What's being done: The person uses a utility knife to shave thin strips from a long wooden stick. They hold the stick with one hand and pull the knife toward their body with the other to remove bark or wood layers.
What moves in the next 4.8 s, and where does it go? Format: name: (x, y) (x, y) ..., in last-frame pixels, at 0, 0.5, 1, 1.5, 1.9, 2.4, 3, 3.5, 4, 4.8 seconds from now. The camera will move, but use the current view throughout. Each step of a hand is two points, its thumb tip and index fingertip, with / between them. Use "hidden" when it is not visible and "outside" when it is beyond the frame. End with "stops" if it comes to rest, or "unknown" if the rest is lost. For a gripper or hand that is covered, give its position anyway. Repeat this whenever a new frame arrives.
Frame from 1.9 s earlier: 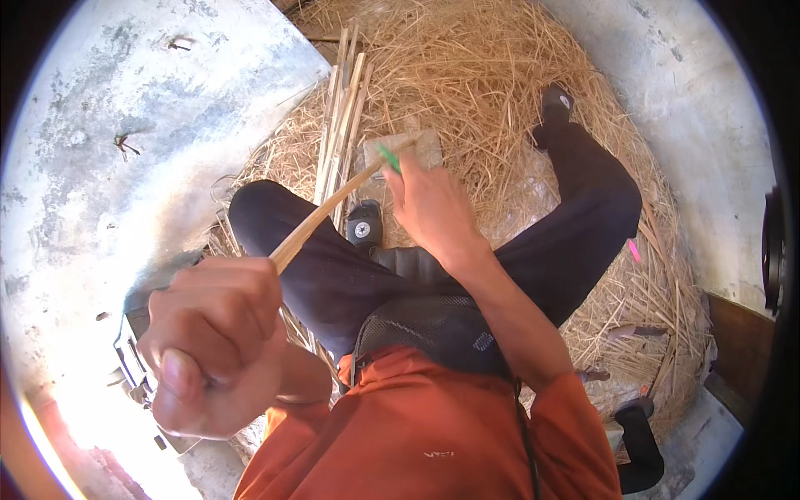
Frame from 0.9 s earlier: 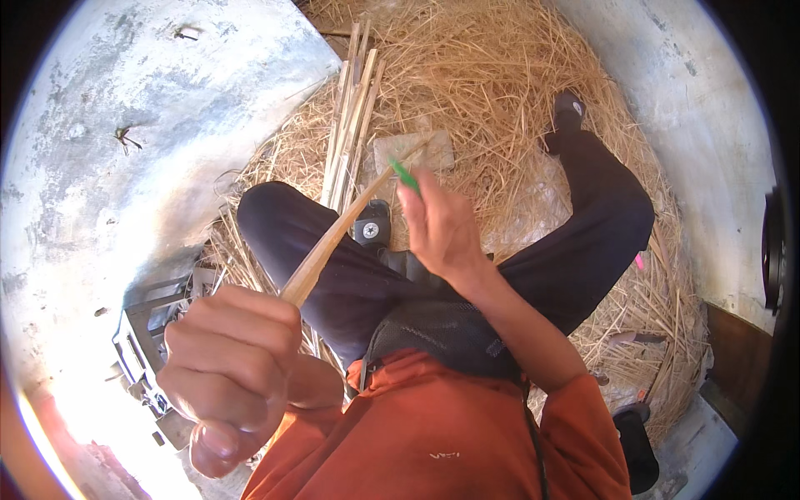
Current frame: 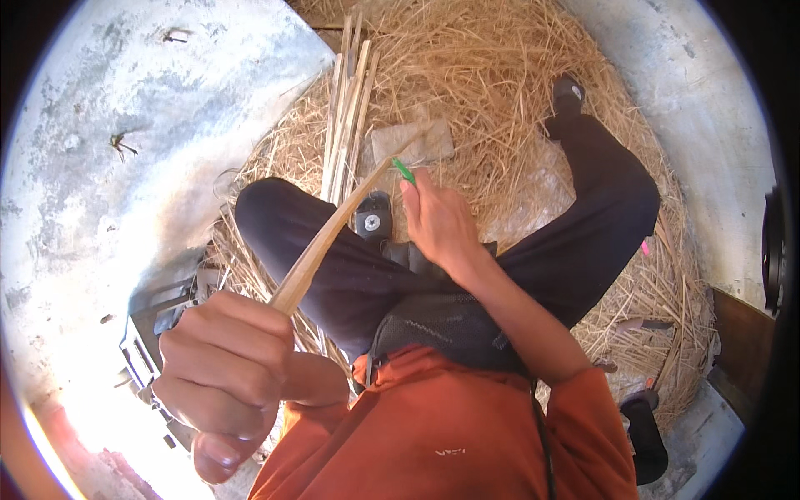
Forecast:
green utility knife: (405, 172) (426, 178) (412, 171) (419, 174) (402, 177) (445, 158) (423, 145) (438, 139) (519, 123) (394, 218)
long wooden stick: (340, 217) (353, 207) (375, 218) (371, 215) (368, 225) (370, 228) (363, 224) (382, 222) (347, 218) (368, 219)
left hand: (237, 455)/(256, 412) (252, 432)/(241, 402) (331, 414)/(311, 415) (340, 392)/(312, 412) (347, 383)/(320, 414) (362, 382)/(334, 417) (263, 368)/(271, 374) (290, 460)/(312, 423) (230, 440)/(262, 409) (296, 465)/(285, 415)
right hand: (414, 194)/(418, 190) (423, 192)/(426, 192) (405, 186)/(413, 179) (414, 186)/(425, 188) (399, 196)/(413, 194) (432, 177)/(433, 189) (409, 164)/(410, 181) (418, 155)/(423, 169) (492, 129)/(478, 131) (397, 236)/(413, 239)

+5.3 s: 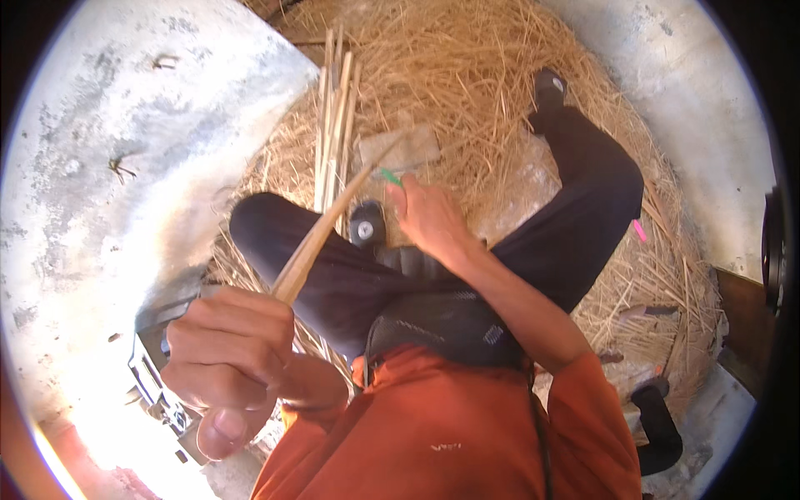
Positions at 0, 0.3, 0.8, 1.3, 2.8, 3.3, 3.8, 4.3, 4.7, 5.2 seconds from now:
green utility knife: (391, 179) (392, 195) (356, 282) (390, 214) (400, 167) (405, 181) (492, 165) (487, 171) (479, 171) (386, 69)
long wooden stick: (328, 220) (336, 223) (316, 247) (336, 240) (260, 234) (186, 203) (181, 377) hidden hidden hidden
long wooden stick: hidden hidden hidden hidden hidden hidden hidden hidden (322, 157) (200, 64)
left hand: (255, 429)/(264, 402) (210, 420)/(237, 395) (239, 454)/(260, 413) (260, 457)/(269, 412) (97, 363)/(149, 334) (101, 389)/(118, 387) (146, 377)/(155, 370) (315, 274)/(312, 282) (308, 276)/(303, 283) (230, 120)/(225, 99)
right hand: (393, 206)/(407, 207) (389, 207)/(403, 208) (358, 299)/(378, 296) (388, 225)/(406, 228) (400, 175)/(414, 187) (393, 184)/(388, 207) (485, 161)/(477, 180) (478, 171)/(472, 188) (467, 177)/(463, 192) (337, 94)/(352, 83)

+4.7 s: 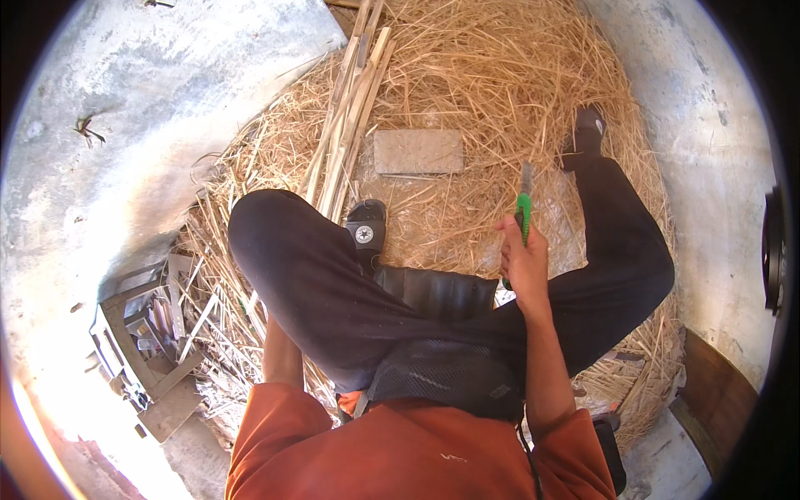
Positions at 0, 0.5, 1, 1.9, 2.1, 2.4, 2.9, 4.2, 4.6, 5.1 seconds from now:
green utility knife: (522, 217) (518, 108) (474, 117) (480, 265) (458, 287) (447, 295) (414, 292) (405, 320) (433, 312) (432, 251)
long wooden stick: (328, 135) (202, 2) outside (408, 473) outside (429, 441) (427, 360) (416, 408) (444, 403) (429, 419)
left hand: (291, 268)/(284, 273) (233, 100)/(231, 62) unknown
right hand: (508, 221)/(498, 234) (449, 131)/(448, 98) (443, 148)/(466, 140) (479, 287)/(475, 280) (454, 310)/(456, 303) (444, 318)/(446, 312) (411, 309)/(429, 303) (406, 340)/(413, 312) (429, 335)/(440, 322) (431, 269)/(445, 267)

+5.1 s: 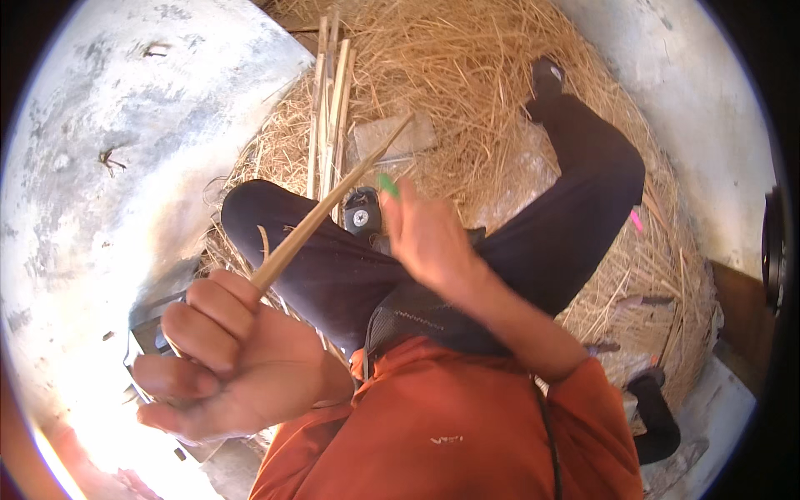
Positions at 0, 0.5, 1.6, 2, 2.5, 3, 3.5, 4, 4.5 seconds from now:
green utility knife: (389, 187) (398, 176) (401, 139) (427, 132) (421, 150) (366, 219) (389, 172) (364, 226) (421, 168)
long wooden stick: (319, 215) (347, 182) (323, 157) (338, 159) (314, 159) (290, 212) (300, 245) (319, 214) (339, 229)
left hand: (164, 403)/(219, 396) (147, 414)/(212, 378) (76, 325)/(139, 313) (112, 283)/(138, 285) (87, 320)/(133, 311) (119, 380)/(195, 360) (139, 394)/(208, 370) (128, 372)/(203, 372) (139, 381)/(210, 374)
right hand: (390, 201)/(406, 201) (397, 187)/(412, 184) (402, 147)/(411, 150) (428, 138)/(436, 140) (425, 155)/(435, 165) (361, 237)/(377, 243) (386, 195)/(396, 192) (362, 242)/(382, 242) (413, 185)/(425, 178)

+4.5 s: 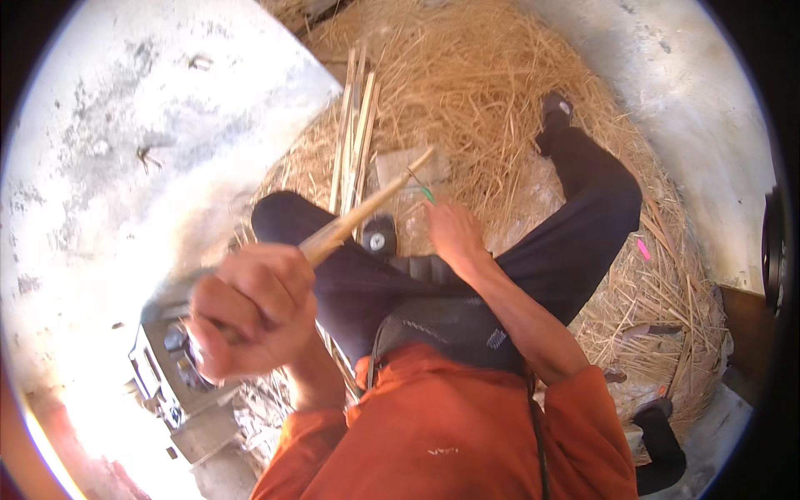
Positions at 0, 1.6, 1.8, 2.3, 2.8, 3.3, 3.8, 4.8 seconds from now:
green utility knife: (428, 195) (396, 217) (402, 223) (418, 203) (411, 194) (440, 197) (378, 252) (393, 229)
long wooden stick: (350, 221) (358, 205) (365, 215) (359, 227) (347, 217) (341, 216) (337, 213) (345, 223)
left hand: (175, 315)/(234, 327) (223, 349)/(268, 341) (238, 360)/(281, 347) (205, 338)/(261, 332) (171, 308)/(233, 305) (176, 322)/(235, 320) (191, 338)/(241, 334) (233, 366)/(259, 343)
right hand: (420, 210)/(431, 204) (395, 233)/(411, 235) (404, 231)/(419, 234) (419, 193)/(417, 216) (406, 200)/(418, 204) (446, 204)/(450, 204) (374, 266)/(392, 266) (398, 235)/(410, 241)

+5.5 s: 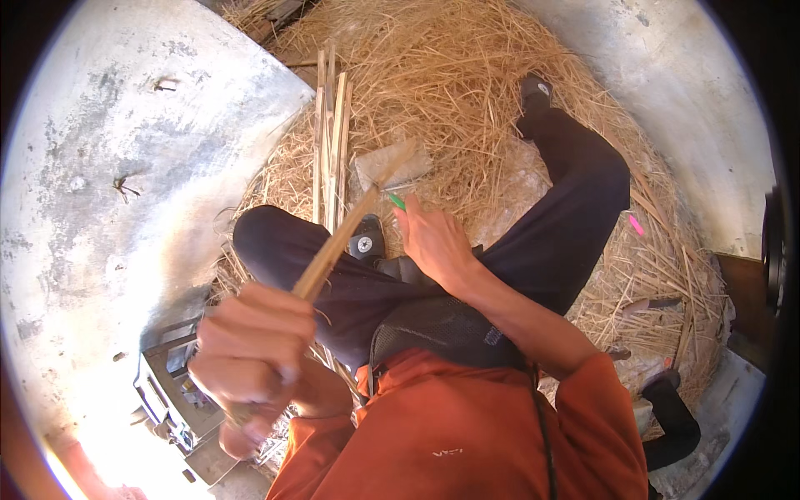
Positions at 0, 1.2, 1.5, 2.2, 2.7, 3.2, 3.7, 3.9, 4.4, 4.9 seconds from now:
green utility knife: (396, 201) (447, 196) (377, 176) (417, 179) (376, 174) (370, 171) (349, 216) (352, 232) (340, 235) (399, 215)
long wooden stick: (340, 237) (324, 196) (313, 205) (306, 220) (292, 225) (291, 229) (307, 219) (313, 221) (304, 247) (324, 209)
left hand: (261, 427)/(262, 381) (147, 281)/(201, 292) (120, 289)/(194, 313) (127, 300)/(206, 321) (132, 297)/(205, 325) (138, 300)/(204, 321) (176, 416)/(237, 346) (196, 441)/(252, 357) (200, 431)/(247, 366) (215, 441)/(265, 358)
right hand: (396, 211)/(412, 210) (435, 197)/(439, 195) (380, 185)/(391, 183) (420, 190)/(427, 181) (380, 195)/(393, 188) (384, 197)/(392, 180) (356, 229)/(373, 225) (352, 252)/(374, 248) (359, 248)/(373, 239) (399, 233)/(415, 226)

